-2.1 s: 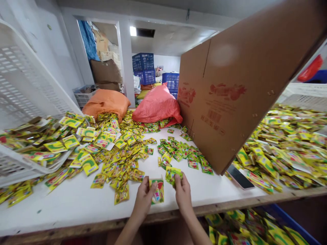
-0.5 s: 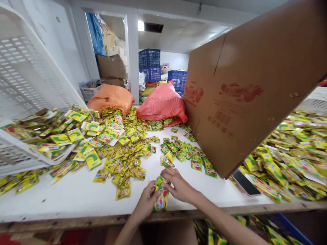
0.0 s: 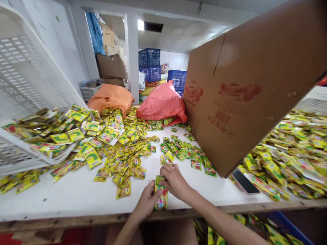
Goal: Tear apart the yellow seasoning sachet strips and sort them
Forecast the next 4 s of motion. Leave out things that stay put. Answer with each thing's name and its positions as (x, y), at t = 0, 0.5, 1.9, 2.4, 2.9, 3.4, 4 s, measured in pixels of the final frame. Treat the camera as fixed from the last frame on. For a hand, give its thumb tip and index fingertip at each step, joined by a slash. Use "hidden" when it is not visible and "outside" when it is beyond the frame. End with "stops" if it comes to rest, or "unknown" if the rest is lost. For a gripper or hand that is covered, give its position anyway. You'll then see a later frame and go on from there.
yellow-green seasoning pouch: (93, 159) (93, 159) (93, 159) (89, 157) (84, 164) (116, 176) (137, 185)
left hand: (163, 191)/(164, 184) (160, 188)/(155, 178) (159, 189)/(160, 187) (105, 158)/(96, 154) (95, 167)/(83, 162) (118, 179)/(111, 170) (138, 184)/(137, 179)
right hand: (161, 181)/(162, 180) (163, 187)/(163, 185) (164, 188)/(162, 188) unknown

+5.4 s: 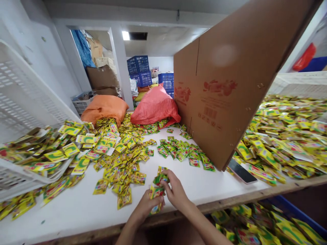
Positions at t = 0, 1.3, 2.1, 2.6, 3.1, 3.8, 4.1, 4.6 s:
yellow-green seasoning pouch: hidden hidden hidden hidden (97, 149) (129, 194) (138, 191) (139, 197)
left hand: (165, 196)/(165, 199) (155, 194)/(153, 187) (151, 189)/(153, 185) (144, 190)/(145, 180) (104, 154)/(108, 149) (132, 184)/(128, 179) (141, 183)/(138, 179) (143, 186)/(140, 184)
right hand: (163, 180)/(161, 175) (161, 190)/(159, 188) (155, 188)/(154, 187) (171, 192)/(168, 191) (187, 196)/(187, 197) (168, 160)/(166, 162) (171, 162)/(167, 160) (168, 161)/(166, 159)

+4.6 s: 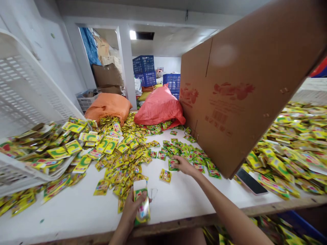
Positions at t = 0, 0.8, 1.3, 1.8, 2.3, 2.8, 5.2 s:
small yellow sachet: (166, 176) (156, 212) (156, 175) (147, 187) hidden hidden hidden
yellow-green seasoning pouch: (142, 203) (145, 209) (146, 209) (147, 209) (160, 209) (158, 209) hidden
small green sachet: (174, 165) (161, 212) (153, 180) (149, 189) hidden hidden hidden
left hand: (147, 191)/(143, 189) (150, 196)/(151, 196) (154, 202)/(153, 197) (153, 201)/(154, 192) (164, 196)/(161, 182) (162, 204)/(160, 193) (101, 156)/(96, 151)
right hand: (173, 166)/(171, 163) (164, 214)/(158, 208) (156, 178)/(155, 179) (150, 189)/(148, 187) (161, 190)/(161, 193) (162, 201)/(160, 205) unknown

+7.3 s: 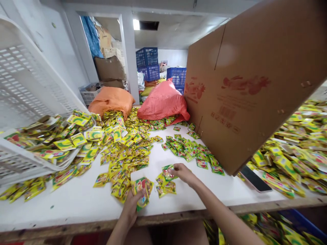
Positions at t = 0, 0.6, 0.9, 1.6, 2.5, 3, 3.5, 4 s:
yellow-green seasoning pouch: (142, 191) (144, 199) (142, 200) (146, 205) (146, 201) (151, 200) stops
small green and yellow sachets: (165, 179) (161, 184) (161, 199) (149, 190) (147, 185) hidden hidden hidden
small green sachet: (170, 171) (184, 172) stops
left hand: (146, 187)/(145, 182) (149, 191)/(151, 186) (149, 194)/(151, 185) (156, 202)/(154, 203) (154, 201)/(153, 193) (153, 195)/(147, 181) (149, 190)/(149, 183) (150, 187)/(152, 187)
right hand: (169, 172)/(173, 176) (165, 188)/(160, 177) (164, 197)/(163, 191) (151, 183)/(146, 186) (145, 186)/(143, 179) (157, 192)/(155, 186) (156, 186)/(153, 181) (154, 188)/(153, 187)

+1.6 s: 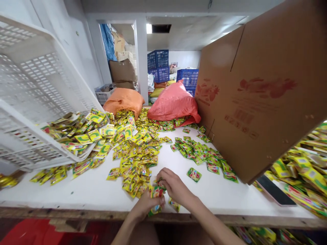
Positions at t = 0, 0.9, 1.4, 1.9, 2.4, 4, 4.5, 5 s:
small yellow sachet: hidden hidden hidden hidden hidden (178, 186) (187, 188) (191, 170)
yellow-green seasoning pouch: hidden hidden hidden hidden hidden (131, 135) (132, 138) (135, 141)
left hand: (166, 198)/(163, 199) (164, 197)/(163, 191) (163, 192)/(157, 178) (159, 186)/(159, 180) (160, 184)/(161, 184) (139, 143)/(135, 139) (135, 140)/(130, 138) (138, 143)/(137, 142)
right hand: (162, 180)/(157, 182) (156, 182)/(154, 175) (167, 189)/(165, 183) (166, 183)/(163, 178) (164, 185)/(163, 185) (178, 186)/(178, 183) (190, 193)/(188, 187) (196, 174)/(194, 170)

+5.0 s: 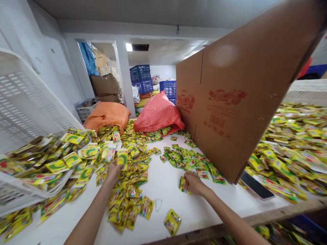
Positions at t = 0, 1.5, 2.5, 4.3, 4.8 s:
small green sachet: (184, 184) (173, 199) hidden hidden hidden
small yellow sachet: (182, 182) (173, 196) hidden hidden hidden
yellow-green seasoning pouch: (122, 160) (167, 211) (161, 221) hidden hidden
yellow-green seasoning pouch: hidden hidden hidden (108, 152) (113, 166)
left hand: (125, 162)/(124, 161) (167, 219)/(165, 202) (158, 223)/(152, 205) (117, 158)/(115, 155) (115, 173)/(107, 163)
right hand: (188, 185)/(185, 182) (173, 199)/(173, 195) (166, 211)/(164, 203) unknown

